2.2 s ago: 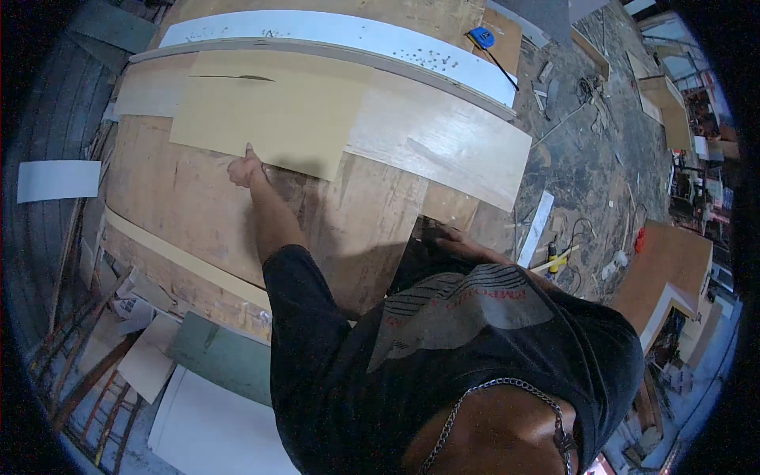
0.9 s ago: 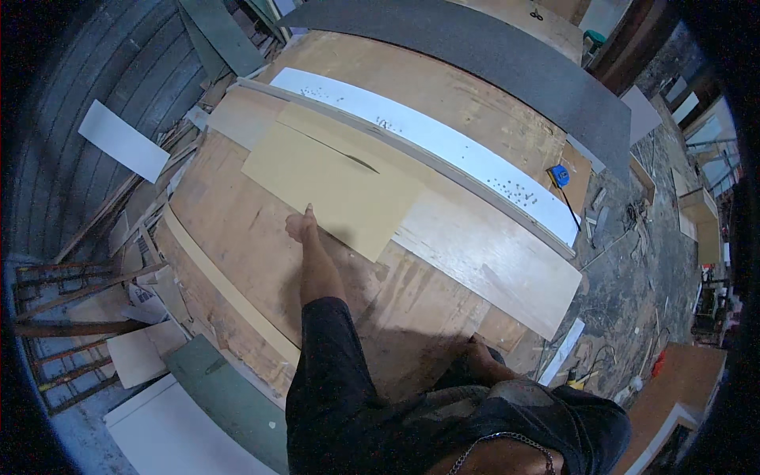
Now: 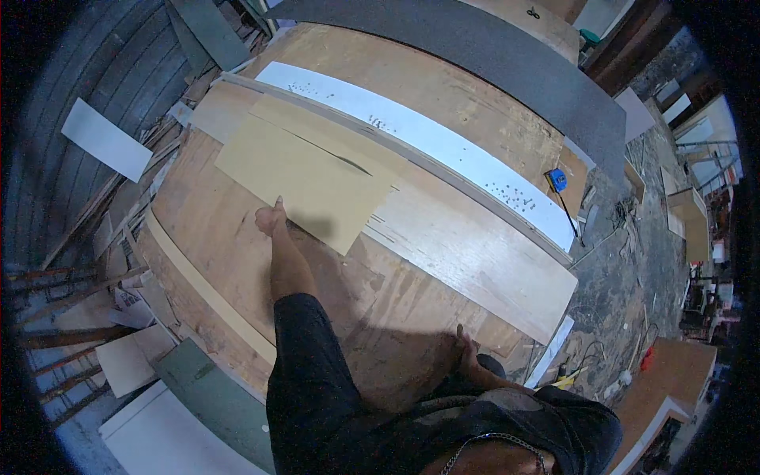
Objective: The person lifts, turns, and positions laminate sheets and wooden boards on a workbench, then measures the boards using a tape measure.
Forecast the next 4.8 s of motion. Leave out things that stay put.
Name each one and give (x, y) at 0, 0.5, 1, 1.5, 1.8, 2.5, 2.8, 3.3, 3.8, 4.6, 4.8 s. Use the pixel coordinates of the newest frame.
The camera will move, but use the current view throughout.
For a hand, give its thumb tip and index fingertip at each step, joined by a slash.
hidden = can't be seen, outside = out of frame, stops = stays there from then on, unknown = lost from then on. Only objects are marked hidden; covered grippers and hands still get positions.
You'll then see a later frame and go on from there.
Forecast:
wide beige laminate sheet: (299, 182) (289, 179) (286, 176) (284, 174) (291, 186) (298, 244) (334, 274) (410, 306) (450, 316) (423, 344) (399, 345)
left hand: (281, 198)/(266, 214) (270, 197)/(259, 212) (271, 191)/(260, 206) (265, 190)/(255, 205) (267, 199)/(265, 218) (284, 277)/(279, 277) (324, 317)/(320, 305) (407, 343)/(398, 339) (445, 346)/(447, 344) (493, 414)/(485, 413) (468, 431)/(463, 431)
right hand: (458, 339)/(449, 336) (455, 341)/(449, 336) (457, 346)/(453, 338) (456, 348)/(456, 337) (465, 361)/(464, 348) (483, 364)/(483, 353) (486, 358)/(482, 351) (498, 338)/(500, 320) (535, 344)/(540, 323) (492, 375)/(484, 366) (466, 381)/(459, 377)

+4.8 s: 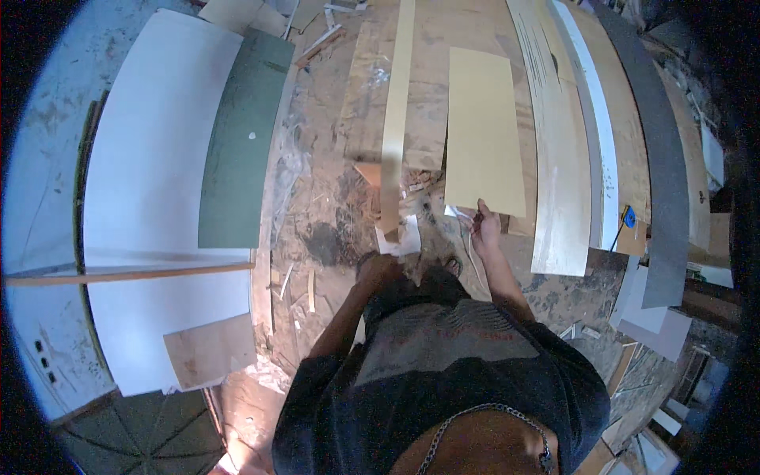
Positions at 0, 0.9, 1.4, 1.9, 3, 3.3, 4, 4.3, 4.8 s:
wide beige laminate sheet: (484, 128) (495, 122) (491, 107) (472, 91) stops
narrow beige laminate strip: (558, 50) (558, 50) (558, 50) (558, 50) (556, 43) (556, 35) (549, 18) stops
left hand: (403, 267)/(396, 266) (263, 193)/(265, 197) (279, 138)/(282, 141) (340, 23)/(338, 25) (541, 16)/(543, 13) (544, 15)/(542, 12) outside outside (539, 5)/outside
right hand: (483, 201)/(479, 198) (457, 181)/(470, 188) (467, 171)/(478, 182) (427, 54)/(438, 51) (454, 11)/(458, 15) stops

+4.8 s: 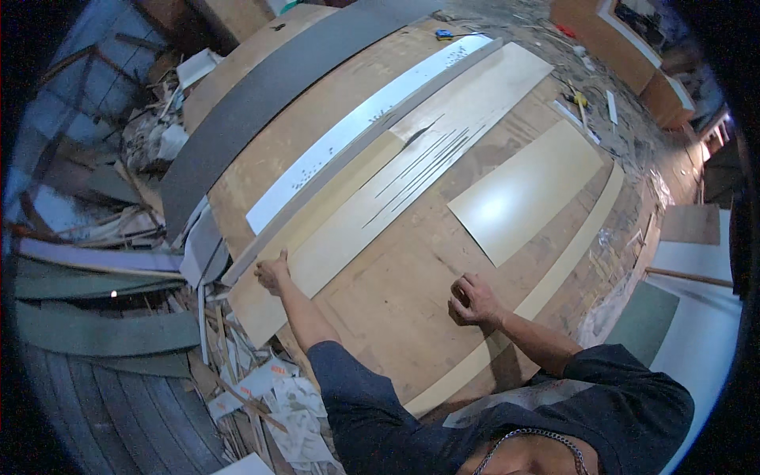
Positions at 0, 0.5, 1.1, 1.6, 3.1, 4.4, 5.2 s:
narrow beige laminate strip: (330, 194) (297, 226) (405, 248) (529, 169) hidden (515, 82) (522, 62)
blue tape measure: (443, 33) (443, 33) (443, 33) (443, 33) (443, 33) (441, 36) (532, 40)
left hand: (285, 248)/(261, 266) (235, 279)/(231, 282) (248, 385)/(238, 369) (406, 237)/(403, 228) (544, 179)/(545, 217) (536, 70)/(538, 84) (536, 43)/(537, 50)
right hand: (456, 299)/(460, 290) (458, 299)/(463, 290) (470, 301)/(470, 289) (645, 261)/(644, 258) (646, 180)/(644, 185) (444, 43)/(428, 37) (534, 44)/(527, 46)

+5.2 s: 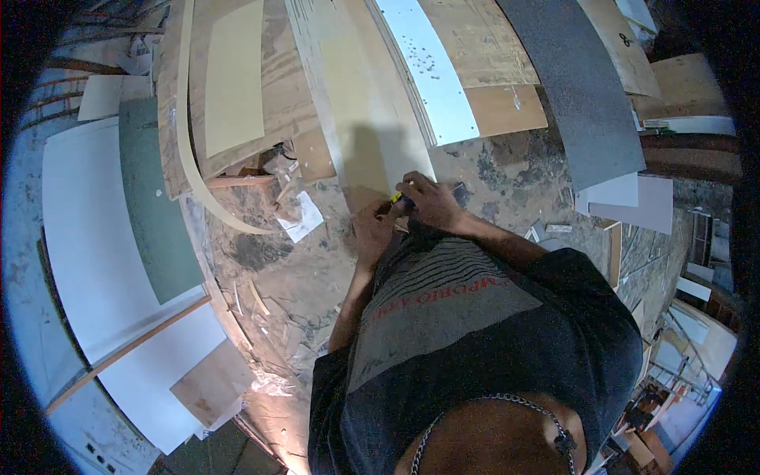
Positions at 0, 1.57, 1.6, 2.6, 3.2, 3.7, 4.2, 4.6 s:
blue tape measure: (406, 199) (430, 205) (429, 206) (438, 210) (439, 209) (402, 219) (403, 223) (410, 227)
left hand: (397, 204)/(390, 201) (365, 226)/(360, 216) (364, 228)/(361, 219) (362, 223)/(358, 221) (358, 226)/(353, 220) (350, 228)/(341, 223) (316, 104)/(321, 103) (327, 44)/(327, 47)
right hand: (407, 211)/(403, 185) (441, 209)/(423, 201) (440, 209)/(423, 201) (450, 215)/(430, 208) (450, 214)/(432, 205) (414, 223)/(399, 207) (397, 229)/(401, 208) (403, 240)/(405, 207)

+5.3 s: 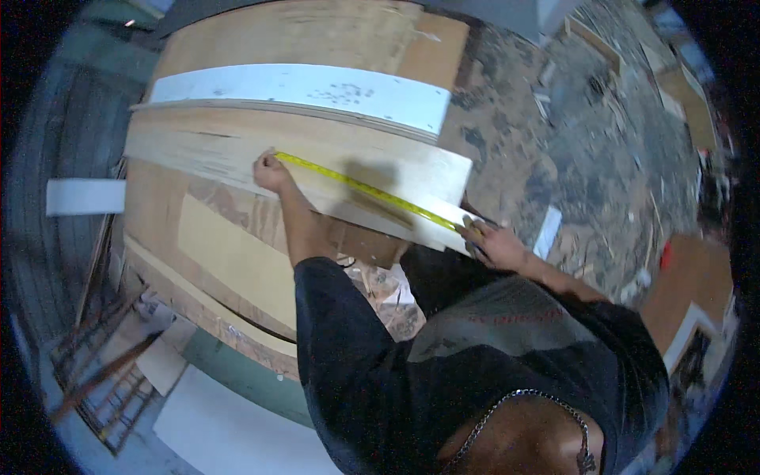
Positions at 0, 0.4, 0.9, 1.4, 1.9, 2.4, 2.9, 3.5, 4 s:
blue tape measure: (471, 236) (504, 251) (501, 248) (494, 245) (493, 245) (499, 238) (497, 222) (494, 186) (498, 186)
left hand: (268, 156)/(267, 153) (266, 148)/(262, 151) (266, 148)/(263, 151) (266, 147)/(263, 151) (267, 149)/(265, 150) (266, 152)/(264, 158) (251, 171)/(249, 176) (254, 207)/(253, 206) (259, 219)/(255, 222)
right hand: (476, 248)/(462, 225) (504, 262)/(497, 238) (501, 264)/(495, 239) (497, 264)/(488, 233) (491, 255)/(486, 230) (499, 248)/(490, 220) (501, 231)/(492, 207) (501, 198)/(486, 181) (501, 193)/(484, 175)

